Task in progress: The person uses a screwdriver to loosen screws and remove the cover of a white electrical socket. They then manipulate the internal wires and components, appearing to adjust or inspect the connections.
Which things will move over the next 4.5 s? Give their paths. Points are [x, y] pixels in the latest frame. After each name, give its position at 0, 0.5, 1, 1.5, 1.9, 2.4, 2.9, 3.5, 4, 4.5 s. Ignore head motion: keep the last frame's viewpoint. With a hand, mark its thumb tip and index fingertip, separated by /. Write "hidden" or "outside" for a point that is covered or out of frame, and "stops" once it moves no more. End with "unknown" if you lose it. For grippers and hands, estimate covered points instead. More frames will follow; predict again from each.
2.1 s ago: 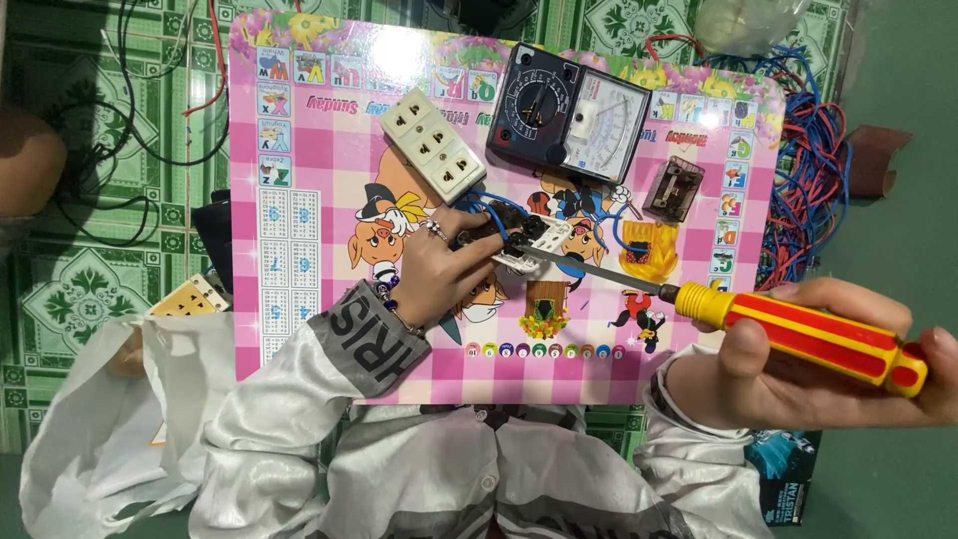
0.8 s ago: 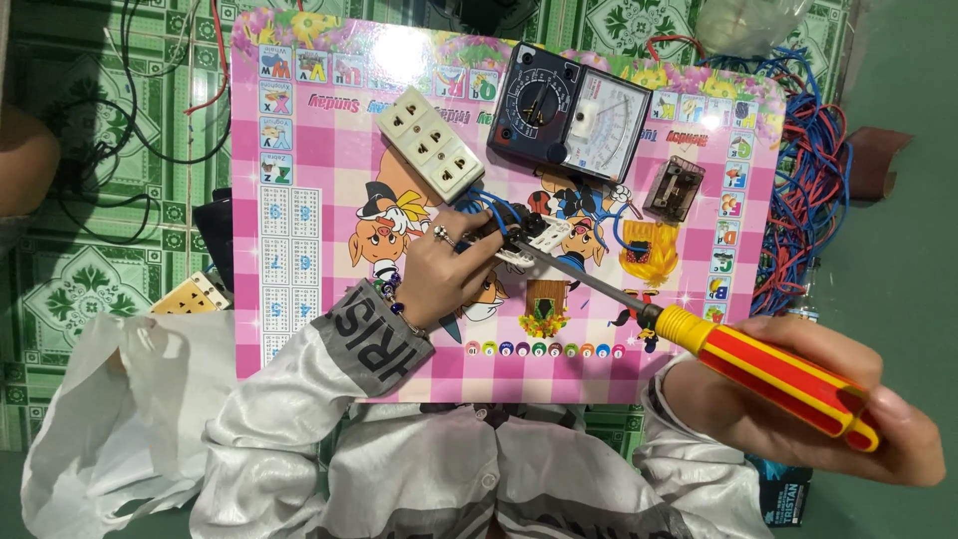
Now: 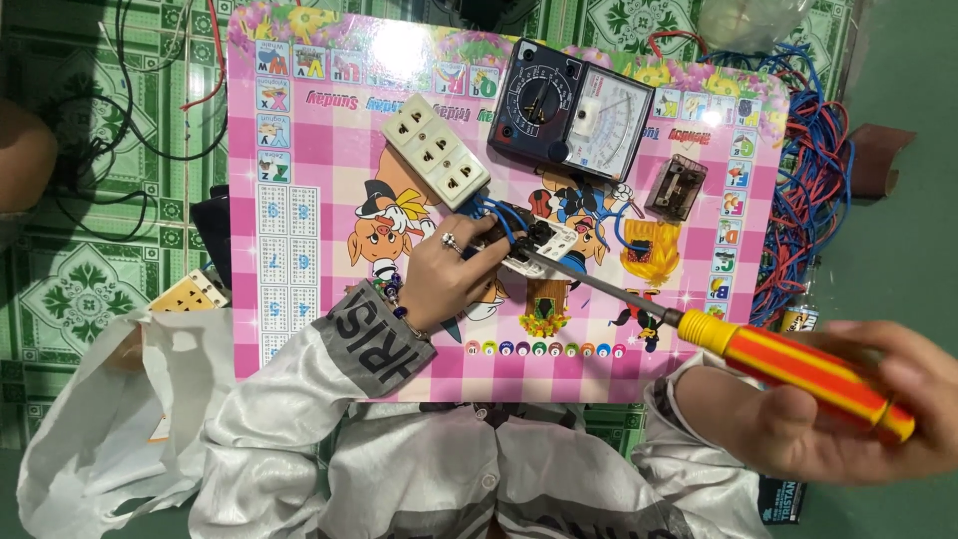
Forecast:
red and yellow screwdriver: [721, 337] [721, 342] [706, 355] [714, 337] [711, 334] [709, 327] [700, 332] [675, 293] [644, 289] [605, 309]
open white socket with blue wires: [534, 244] [533, 244] [532, 244] [529, 243] [526, 238] [525, 237] [522, 233] [497, 203] [495, 200] [490, 192]
cream three-outlet power strip: [436, 150] [436, 150] [436, 150] [436, 150] [436, 150] [436, 150] [436, 150] [393, 124] [384, 123] [388, 108]
left hand: [499, 250]/[507, 238] [498, 252]/[503, 238] [496, 249]/[505, 235] [494, 247]/[500, 237] [496, 249]/[501, 233] [487, 243]/[493, 231] [484, 235]/[493, 225] [468, 211]/[483, 198] [459, 199]/[477, 202] [457, 189]/[472, 197]
right hand: [811, 398]/[901, 373] [799, 413]/[876, 386] [785, 422]/[883, 415] [760, 407]/[871, 382] [819, 438]/[879, 386] [773, 383]/[884, 387] [739, 391]/[836, 366] [704, 338]/[761, 301] [652, 326]/[667, 332] [609, 342]/[641, 307]

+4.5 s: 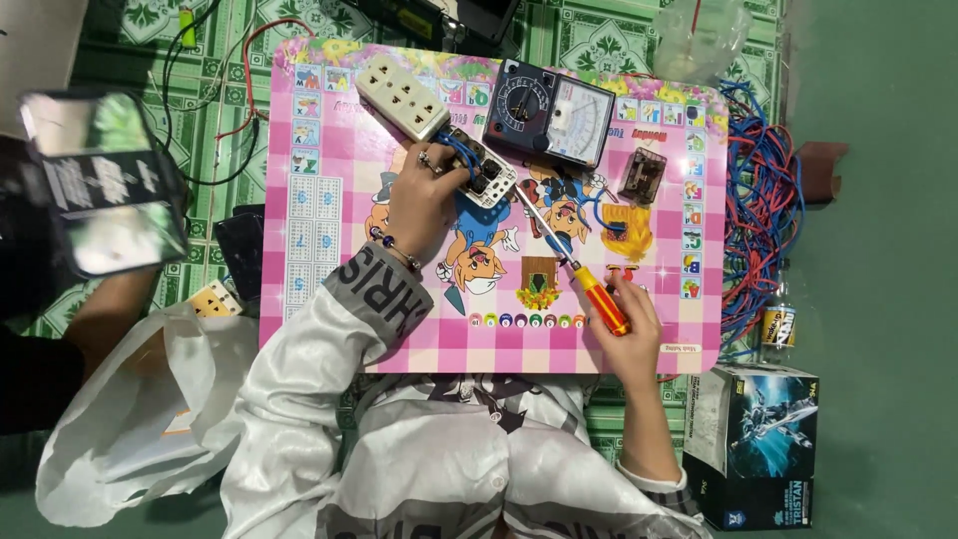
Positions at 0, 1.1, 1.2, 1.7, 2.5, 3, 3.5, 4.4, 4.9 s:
red and yellow screwdriver: [587, 280] [602, 154] [610, 157] [635, 170] [649, 174] [643, 176] stops
open white socket with blue wires: [482, 174] [483, 159] [483, 157] [489, 155] [497, 172] [485, 188] [474, 194] stops
cream three-outlet power strip: [401, 97] [397, 89] [397, 89] [401, 92] [408, 103] [415, 122] stops
left hand: [455, 174]/[467, 180] [459, 169]/[469, 161] [459, 168]/[467, 162] [461, 176]/[465, 163] [473, 177]/[477, 172] [484, 235]/[480, 202] [479, 237]/[453, 211] outside [134, 213]/[10, 200]
right hand: [593, 311]/[616, 273] [615, 190]/[616, 165] [626, 194]/[626, 169] [677, 195]/[662, 167] [698, 177]/[677, 164] [686, 175]/[663, 165] [675, 175]/[652, 190] [676, 178]/[658, 170] [679, 177]/[661, 170]

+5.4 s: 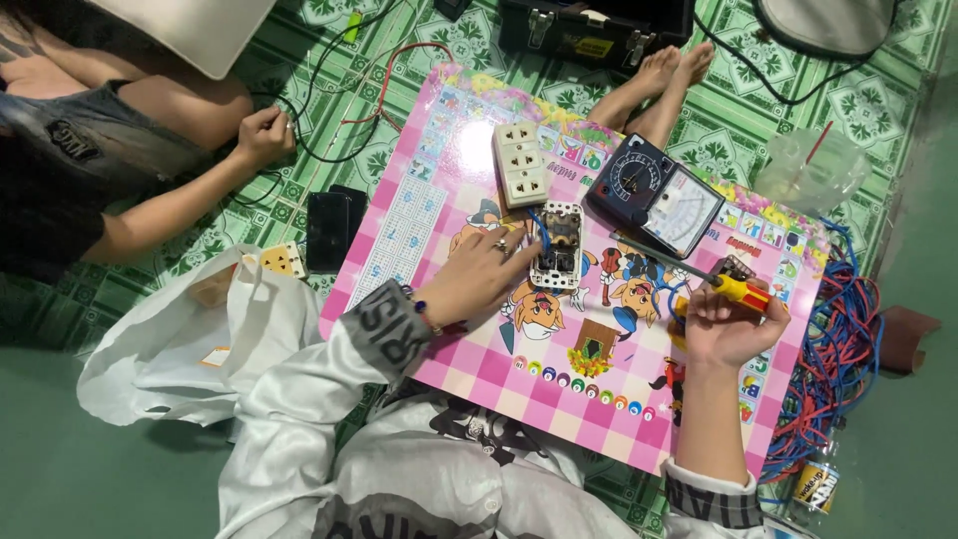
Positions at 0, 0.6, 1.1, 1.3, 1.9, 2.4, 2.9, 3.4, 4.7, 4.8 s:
red and yellow screwdriver: [724, 284] [739, 289] [741, 290] [749, 294] [740, 354] [781, 358] [743, 331] [735, 331] [725, 340] [707, 324]
open white socket with blue wires: [557, 246] [586, 240] stops
left hand: [520, 276]/[538, 242] [563, 262]/[574, 245] [576, 273]/[613, 250] [579, 279]/[598, 243] [581, 278]/[566, 239] stops
right hand: [768, 297]/[752, 283] [789, 309]/[764, 290] [790, 308]/[764, 289] [801, 313]/[773, 294] [815, 383]/[786, 361] [881, 392]/[847, 374] [826, 347]/[803, 343] [792, 340]/[872, 357] [788, 372]/[854, 378] [756, 377]/[829, 365]

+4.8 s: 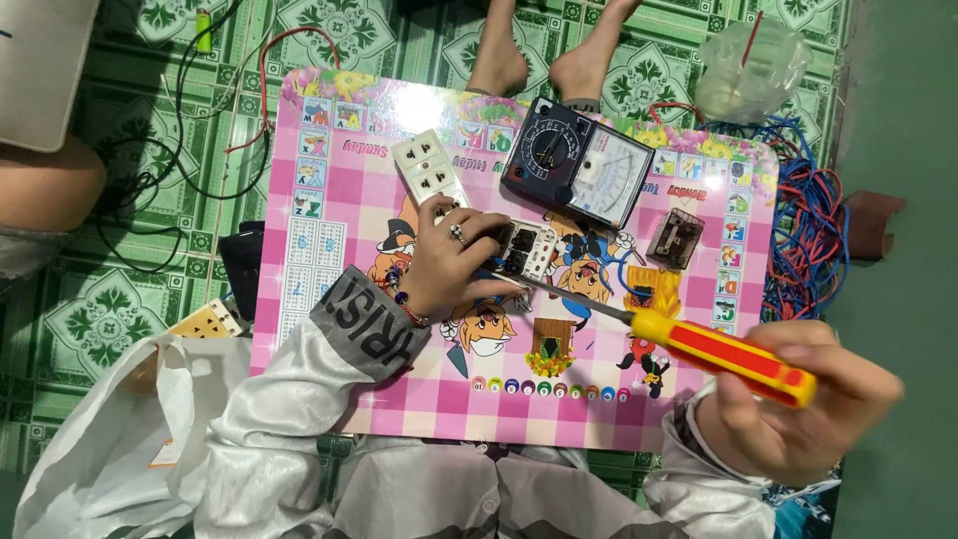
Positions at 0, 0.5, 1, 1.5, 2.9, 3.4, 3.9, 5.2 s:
red and yellow screwdriver: [663, 331] [733, 336] [699, 278] [707, 333] [713, 344] [700, 333] [692, 326] [692, 337]
right hand: [725, 386]/[802, 362] [855, 381]/[912, 354] [776, 265]/[831, 255] [824, 349]/[849, 347] [830, 378]/[850, 366] [811, 354]/[834, 353] [762, 369]/[863, 356] [742, 370]/[831, 368]

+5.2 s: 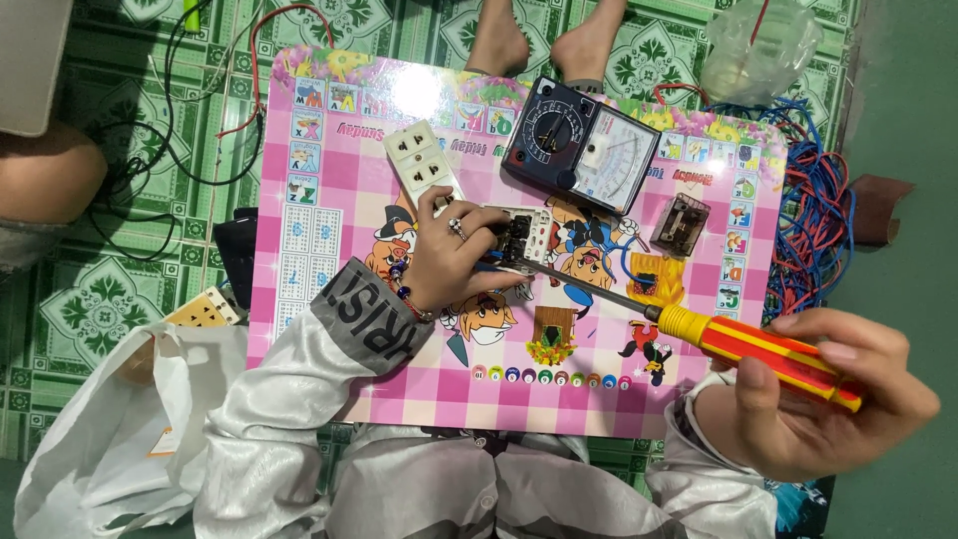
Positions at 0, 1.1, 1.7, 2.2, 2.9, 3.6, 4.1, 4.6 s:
red and yellow screwdriver: [696, 328] [701, 312] [701, 327] [711, 311] [775, 334] [553, 277] [537, 285] [527, 301]
right hand: [747, 363]/[840, 360] [743, 354]/[843, 347] [762, 350]/[858, 344] [746, 339]/[863, 323] [863, 346]/[897, 345] [572, 260]/[573, 222] [564, 262]/[553, 244] [522, 258]/[530, 259]

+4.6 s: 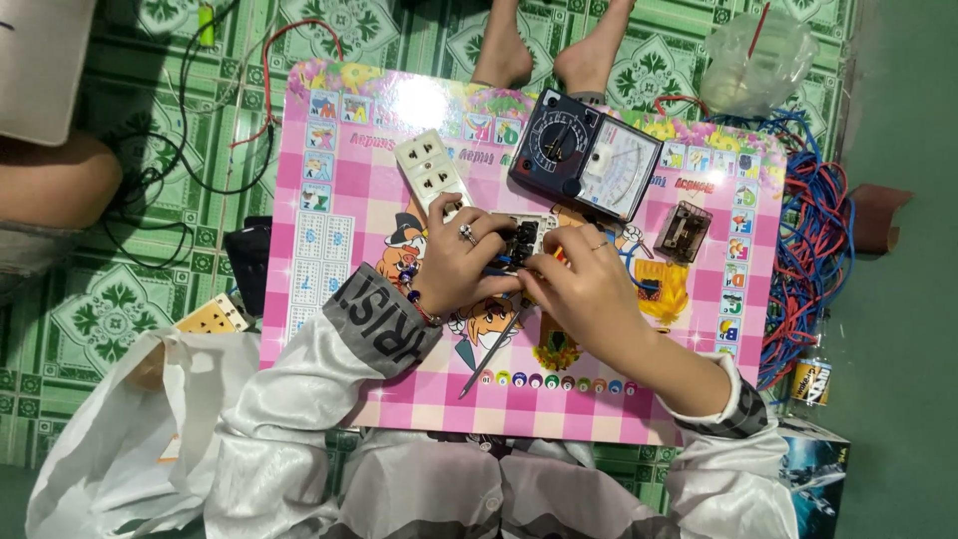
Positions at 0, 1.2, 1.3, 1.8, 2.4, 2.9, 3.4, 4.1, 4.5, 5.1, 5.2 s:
open white socket with blue wires: [519, 241] [520, 240] [521, 240] [503, 221] [496, 215] stops
cream three-outlet power strip: [431, 174] [431, 174] [431, 174] [397, 191] [386, 198] stops
left hand: [537, 279]/[496, 253] [538, 276]/[498, 252] [537, 277]/[497, 252] [530, 252]/[492, 239] [524, 241]/[490, 228] [517, 228]/[486, 221] [514, 227]/[485, 221] [525, 233]/[490, 221] [528, 238]/[492, 221] stops
right hand: [526, 264]/[533, 265] [525, 259]/[535, 262] [525, 258]/[536, 264] [521, 241]/[530, 243] [514, 235]/[517, 238] [511, 226]/[514, 228] [510, 227]/[514, 229] [601, 160]/[607, 162] [564, 127]/[569, 125] [562, 140]/[563, 107] [568, 192]/[580, 79]

